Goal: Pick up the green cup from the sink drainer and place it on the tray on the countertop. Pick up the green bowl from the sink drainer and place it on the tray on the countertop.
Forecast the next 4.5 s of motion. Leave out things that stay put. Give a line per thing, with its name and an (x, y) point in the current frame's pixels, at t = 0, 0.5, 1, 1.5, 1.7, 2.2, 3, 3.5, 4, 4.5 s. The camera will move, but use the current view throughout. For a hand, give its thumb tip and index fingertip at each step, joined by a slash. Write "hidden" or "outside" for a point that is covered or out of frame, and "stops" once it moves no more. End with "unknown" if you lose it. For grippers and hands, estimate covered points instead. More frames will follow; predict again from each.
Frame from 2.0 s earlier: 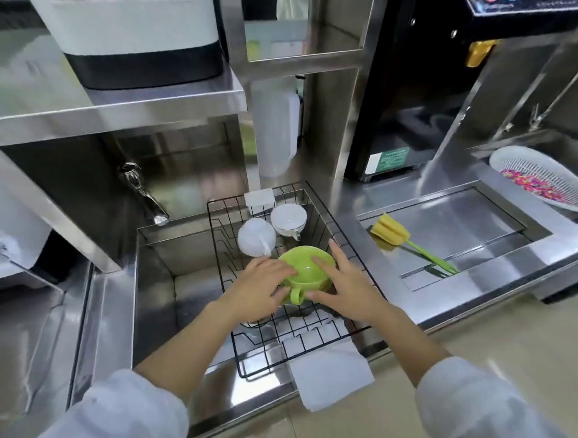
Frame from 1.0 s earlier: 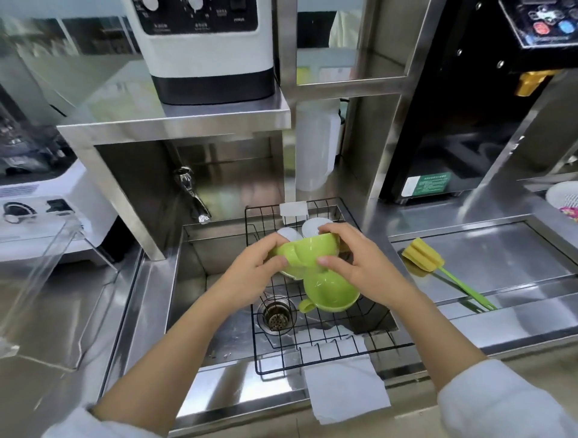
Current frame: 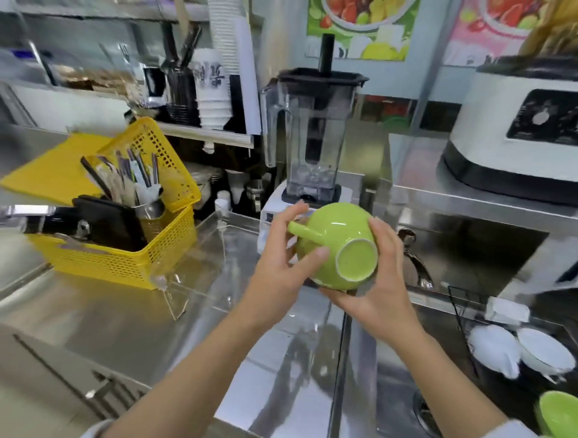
green cup with handle: (337, 246) (241, 232) (235, 233) (236, 238) stops
green bowl-shaped cup with handle: (560, 415) (560, 415) (560, 415) (560, 415) (560, 415) (560, 415) (558, 426) (570, 381) (479, 291) (332, 239)
left hand: (328, 251)/(313, 206) (223, 211)/(215, 203) (232, 220)/(224, 221) (256, 221)/(248, 205) (303, 225)/(294, 204) (532, 327)/(499, 284) (543, 420)/(524, 397) (536, 368)/(548, 358) (486, 286)/(464, 278) (349, 239)/(319, 227)
right hand: (320, 288)/(365, 217) (225, 263)/(250, 202) (208, 251)/(239, 215) (232, 245)/(259, 199) (280, 236)/(303, 190) (492, 316)/(526, 270) outside outside (537, 281)/(505, 275) (340, 256)/(358, 229)

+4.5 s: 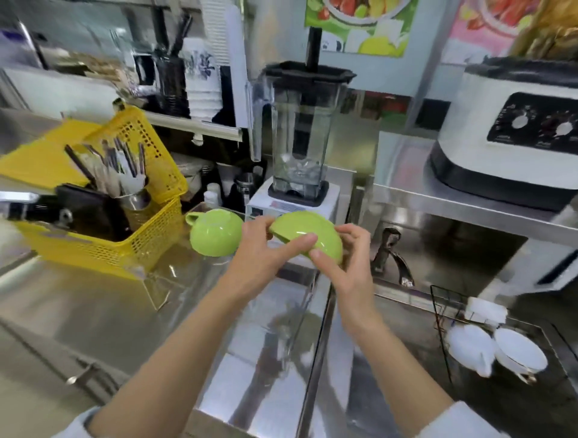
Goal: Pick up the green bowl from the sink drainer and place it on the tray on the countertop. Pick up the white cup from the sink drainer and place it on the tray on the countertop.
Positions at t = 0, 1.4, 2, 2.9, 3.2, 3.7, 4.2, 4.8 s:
green bowl-shaped cup with handle: (307, 237) (282, 263) stops
plain white cup: (470, 347) (470, 347) (470, 347) (476, 348) (506, 333) (441, 264) (227, 231) (188, 255)
left hand: (319, 238)/(295, 224) (309, 249)/(292, 207) (494, 338)/(475, 302) (488, 365)/(478, 339) (536, 352)/(515, 317) (465, 287)/(444, 240) (228, 234)/(221, 210) (187, 253)/(177, 236)
right hand: (309, 254)/(332, 228) (288, 261)/(310, 213) (479, 343)/(513, 320) (465, 367)/(483, 343) (486, 350)/(515, 327) (418, 287)/(464, 252) (204, 258)/(236, 210) (157, 280)/(192, 233)

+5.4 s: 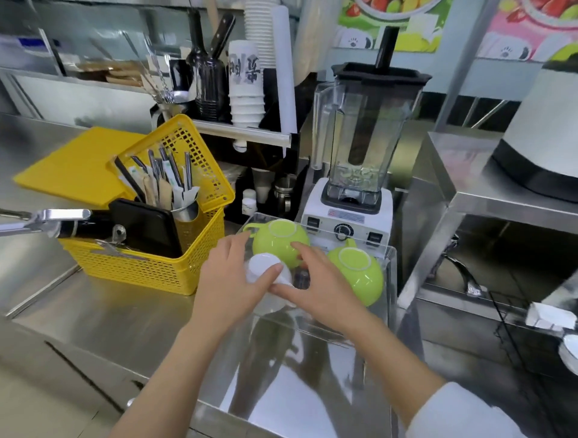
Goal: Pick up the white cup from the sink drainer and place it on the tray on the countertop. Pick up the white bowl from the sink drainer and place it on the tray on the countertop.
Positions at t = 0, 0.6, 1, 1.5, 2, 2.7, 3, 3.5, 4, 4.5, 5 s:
white bowl-shaped cup with logo: (570, 353) (570, 353) (570, 353) (571, 356) (577, 357) (492, 286) (395, 282) (346, 301) (340, 305) stops
left hand: (281, 265)/(254, 229) outside/(540, 265) outside (575, 360)/(574, 352) outside (558, 312)/(500, 271) (451, 319)/(409, 254) (397, 334)/(351, 281) (397, 332)/(344, 284) (376, 312)/(334, 279) (376, 330)/(334, 283)
right hand: (266, 283)/(289, 238) (536, 303)/(552, 270) outside outside outside (552, 323)/(524, 267) (421, 334)/(409, 257) (368, 345)/(342, 272) (365, 345)/(339, 269) (349, 348)/(335, 277) (345, 348)/(337, 279)

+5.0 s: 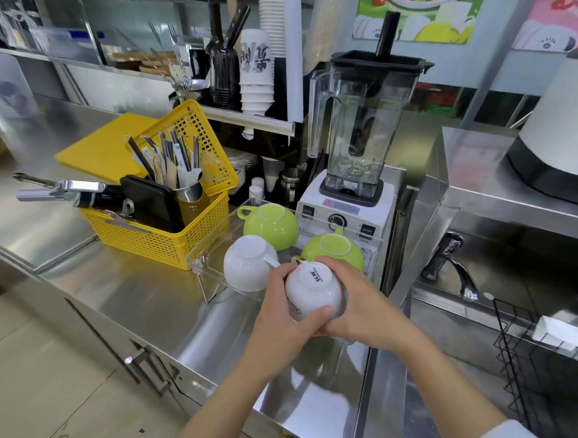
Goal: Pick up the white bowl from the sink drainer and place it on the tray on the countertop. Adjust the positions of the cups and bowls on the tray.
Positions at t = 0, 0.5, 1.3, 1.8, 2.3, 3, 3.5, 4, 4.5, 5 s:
green bowl-shaped cup with handle: (333, 253) (333, 253) (347, 265) (330, 254) (324, 249) stops
white bowl-shaped cup with logo: (313, 289) (321, 274) (316, 259) (307, 262) (319, 277) (343, 303) (340, 298) (337, 295) (326, 297) (323, 297)
left hand: (335, 311)/(305, 265) (346, 306)/(313, 245) (340, 287)/(310, 228) (329, 290)/(301, 233) (340, 304)/(315, 245) (355, 335)/(352, 271) (339, 324)/(345, 268) (349, 337)/(338, 261) (326, 331)/(329, 265) (330, 332)/(321, 260)
right hand: (309, 328)/(308, 261) (312, 310)/(319, 246) (328, 296)/(335, 235) (325, 281)/(336, 241) (336, 269)/(330, 235) (349, 271)/(342, 256) (340, 321)/(331, 263) (327, 321)/(336, 269) (334, 320)/(337, 277) (331, 314)/(335, 278)

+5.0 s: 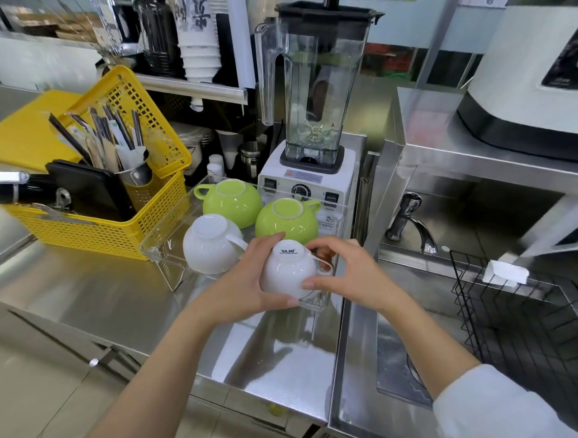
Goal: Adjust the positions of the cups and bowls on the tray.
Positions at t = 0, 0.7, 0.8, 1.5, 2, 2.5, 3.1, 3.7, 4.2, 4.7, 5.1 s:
green bowl-shaped cup with handle: (286, 222) (286, 222) (286, 222) (296, 222) (300, 221) (306, 221) (305, 219) (302, 218) (300, 218) (290, 218) (290, 218)
left hand: (299, 302)/(286, 231) (288, 247)/(281, 211) (282, 215)/(273, 195) (327, 234)/(300, 194) (325, 240)/(303, 203) (331, 247)/(311, 203) (323, 244)/(312, 203) (319, 239)/(303, 213) (313, 236)/(302, 209) (287, 275)/(290, 231) (288, 268)/(291, 235)
right hand: (299, 284)/(301, 248) (317, 239)/(315, 229) (319, 232)/(317, 223) (301, 212)/(300, 198) (307, 214)/(312, 202) (324, 206)/(321, 207) (321, 208)/(325, 214) (320, 211)/(327, 219) (323, 213)/(330, 211) (317, 257)/(312, 251) (318, 272)/(317, 264)

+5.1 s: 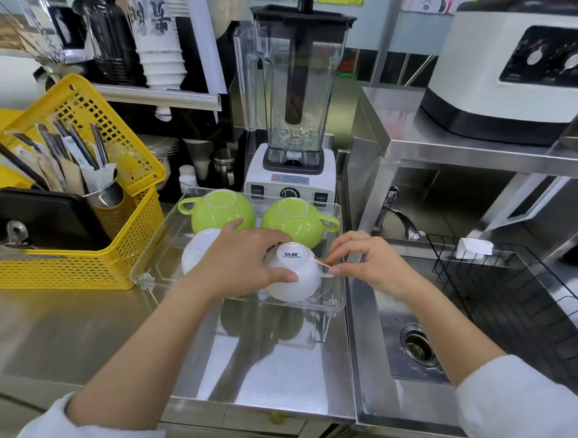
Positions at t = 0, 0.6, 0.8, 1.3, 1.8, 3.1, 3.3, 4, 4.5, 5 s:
green cup with handle: (222, 212) (222, 212) (222, 212) (222, 212) (224, 216) (216, 146) (216, 133) (188, 117) (197, 153) (212, 199)
plain white cup: (201, 250) (218, 261) (223, 261) (215, 259) stops
left hand: (302, 273)/(295, 240) (244, 257)/(222, 206) (235, 278)/(234, 221) (229, 271)/(225, 216) (231, 234)/(243, 190) (234, 164)/(208, 96) (242, 164)/(207, 91) (157, 76)/(199, 115) (210, 192)/(178, 114) (220, 226)/(204, 178)
right hand: (327, 272)/(325, 265) (311, 251)/(308, 233) (270, 249)/(273, 243) (235, 254)/(243, 250) (248, 211)/(247, 215) (231, 180)/(211, 115) (229, 166)/(204, 107) (222, 145)/(237, 146) (224, 158)/(234, 174) (239, 202)/(255, 202)

